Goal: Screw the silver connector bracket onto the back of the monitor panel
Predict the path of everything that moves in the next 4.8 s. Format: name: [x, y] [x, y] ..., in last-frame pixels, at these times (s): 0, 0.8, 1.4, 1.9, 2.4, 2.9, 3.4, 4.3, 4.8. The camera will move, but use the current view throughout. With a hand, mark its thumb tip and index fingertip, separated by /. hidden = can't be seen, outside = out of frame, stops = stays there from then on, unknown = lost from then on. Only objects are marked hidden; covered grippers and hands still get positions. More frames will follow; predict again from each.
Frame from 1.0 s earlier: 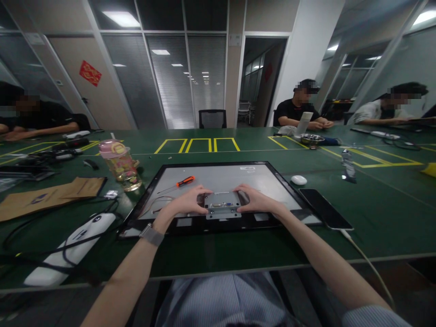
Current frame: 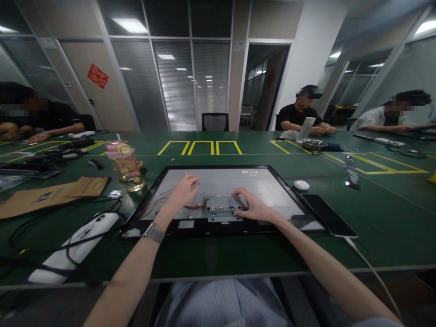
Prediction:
orange and black screwdriver: [185, 185] [185, 185] [185, 185] [185, 185] [185, 185] [185, 185] [188, 183] [224, 185] [250, 170]
left hand: [198, 186]/[200, 181] [205, 191]/[209, 185] [212, 197]/[215, 192] [215, 212]/[220, 201] [216, 214]/[222, 202] [218, 213]/[223, 203] [187, 186]/[190, 182] [226, 189]/[219, 187] [212, 189]/[213, 187]
right hand: [237, 213]/[232, 197] [235, 213]/[229, 200] [235, 214]/[229, 203] [241, 211]/[228, 202] [237, 214]/[228, 202] [235, 212]/[228, 202] [237, 200]/[230, 199] [233, 189]/[228, 180] [258, 162]/[258, 153]

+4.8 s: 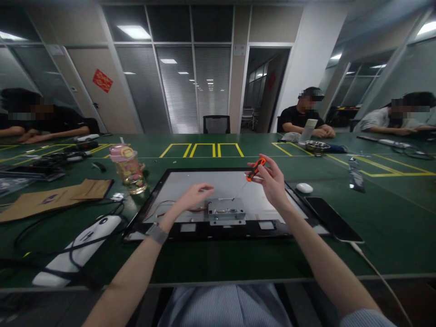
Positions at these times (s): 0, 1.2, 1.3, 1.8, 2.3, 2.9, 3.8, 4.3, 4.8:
orange and black screwdriver: [253, 173] [247, 190] [247, 190] [244, 193] stops
left hand: [214, 191]/[215, 190] [210, 216]/[216, 198] [210, 216]/[216, 198] [211, 215]/[216, 198] [216, 194]/[218, 199] [211, 194]/[215, 195] stops
right hand: [261, 165]/[260, 156] [248, 183]/[249, 171] [248, 183]/[249, 172] [247, 189]/[243, 175] [246, 189]/[243, 177] [253, 182]/[246, 175] stops

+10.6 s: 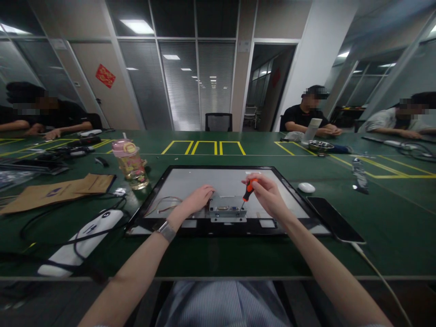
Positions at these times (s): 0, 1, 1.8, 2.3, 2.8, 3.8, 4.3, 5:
orange and black screwdriver: [247, 193] [247, 193] [247, 191] [247, 191] [247, 190] [246, 190] [237, 191] [245, 190]
right hand: [253, 182]/[248, 178] [249, 184]/[248, 178] [256, 178]/[248, 174] [256, 179]/[248, 173] [256, 178]/[248, 171] [252, 180]/[248, 172] [235, 183]/[228, 177] [251, 180]/[244, 170]

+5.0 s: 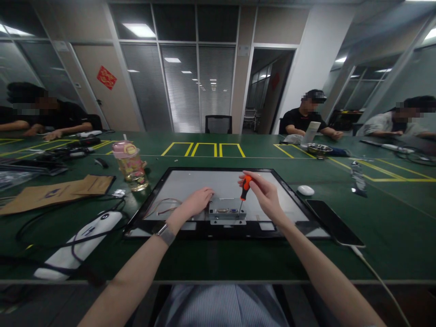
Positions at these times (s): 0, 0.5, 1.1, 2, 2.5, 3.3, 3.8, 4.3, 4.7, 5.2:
right hand: [251, 183]/[244, 173] [247, 186]/[244, 176] [253, 181]/[244, 176] [252, 181]/[245, 173] [252, 181]/[246, 171] [244, 187]/[249, 179] [249, 185]/[244, 177] [250, 184]/[245, 178] [253, 184]/[245, 175] [249, 185]/[244, 175]

